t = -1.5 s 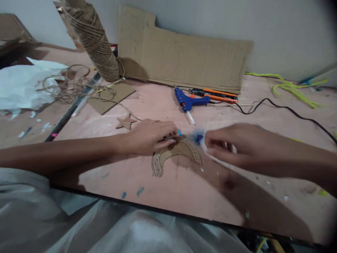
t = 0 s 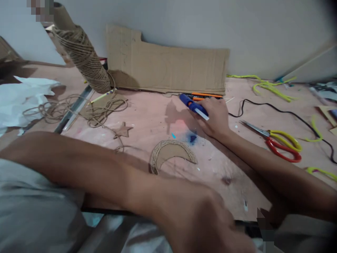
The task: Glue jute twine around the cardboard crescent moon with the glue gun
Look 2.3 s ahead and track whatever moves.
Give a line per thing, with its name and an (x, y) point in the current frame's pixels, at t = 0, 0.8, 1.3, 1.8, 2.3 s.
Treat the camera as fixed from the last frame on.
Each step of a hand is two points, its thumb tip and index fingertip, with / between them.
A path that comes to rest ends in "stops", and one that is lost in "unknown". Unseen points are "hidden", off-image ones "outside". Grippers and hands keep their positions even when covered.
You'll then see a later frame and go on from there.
blue hot glue gun: (194, 106) (210, 125) (212, 123) (192, 116) (185, 115)
cardboard crescent moon with twine edging: (172, 150) (172, 138) (171, 136) (171, 146) (171, 147)
loose jute twine strand: (97, 114) (104, 111) stops
left hand: outside/(210, 230) (158, 144)/(150, 143) (155, 146)/(159, 132) (152, 157)/(153, 148) (156, 161)/(152, 155)
right hand: (192, 112)/(192, 106) (196, 133)/(208, 130) (198, 129)/(209, 132) (198, 122)/(192, 111) (176, 146)/(173, 139)

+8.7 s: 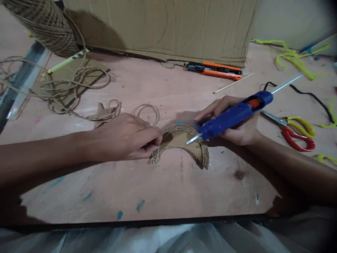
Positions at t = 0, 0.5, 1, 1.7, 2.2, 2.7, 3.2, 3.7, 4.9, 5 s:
blue hot glue gun: (232, 118) (223, 133) (225, 131) (248, 86) hidden (205, 66) (227, 73) (225, 96) (193, 131) (193, 131)
cardboard crescent moon with twine edging: (178, 136) (177, 138) (179, 137) (175, 138) (176, 136) (177, 137) (175, 137) (177, 130) (171, 128) (171, 128)
left hand: (152, 139)/(151, 144) (150, 139)/(149, 145) (148, 120)/(141, 129) (156, 149)/(158, 134) (157, 146)/(161, 132) (156, 142)/(158, 134) (144, 147)/(159, 134) (150, 148)/(159, 130) (153, 151)/(161, 129) (153, 151)/(161, 129)
right hand: (203, 133)/(212, 122) (196, 147)/(206, 138) (201, 144)/(205, 135) (217, 93)/(228, 106) unknown

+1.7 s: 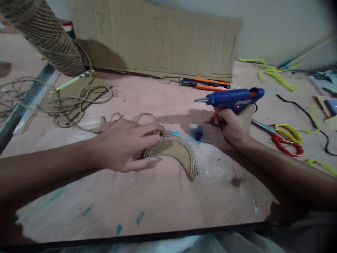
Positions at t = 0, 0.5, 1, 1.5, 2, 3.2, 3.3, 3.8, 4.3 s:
blue hot glue gun: (235, 99) (122, 6) (197, 82) (216, 88) (216, 108) (190, 140) stops
cardboard crescent moon with twine edging: (173, 147) (174, 145) (175, 146) (173, 146) (175, 139) (169, 138) stops
left hand: (155, 159)/(157, 144) (156, 155)/(159, 141) (155, 152)/(157, 144) (144, 157)/(158, 144) (149, 158)/(158, 140) (152, 161)/(160, 139) stops

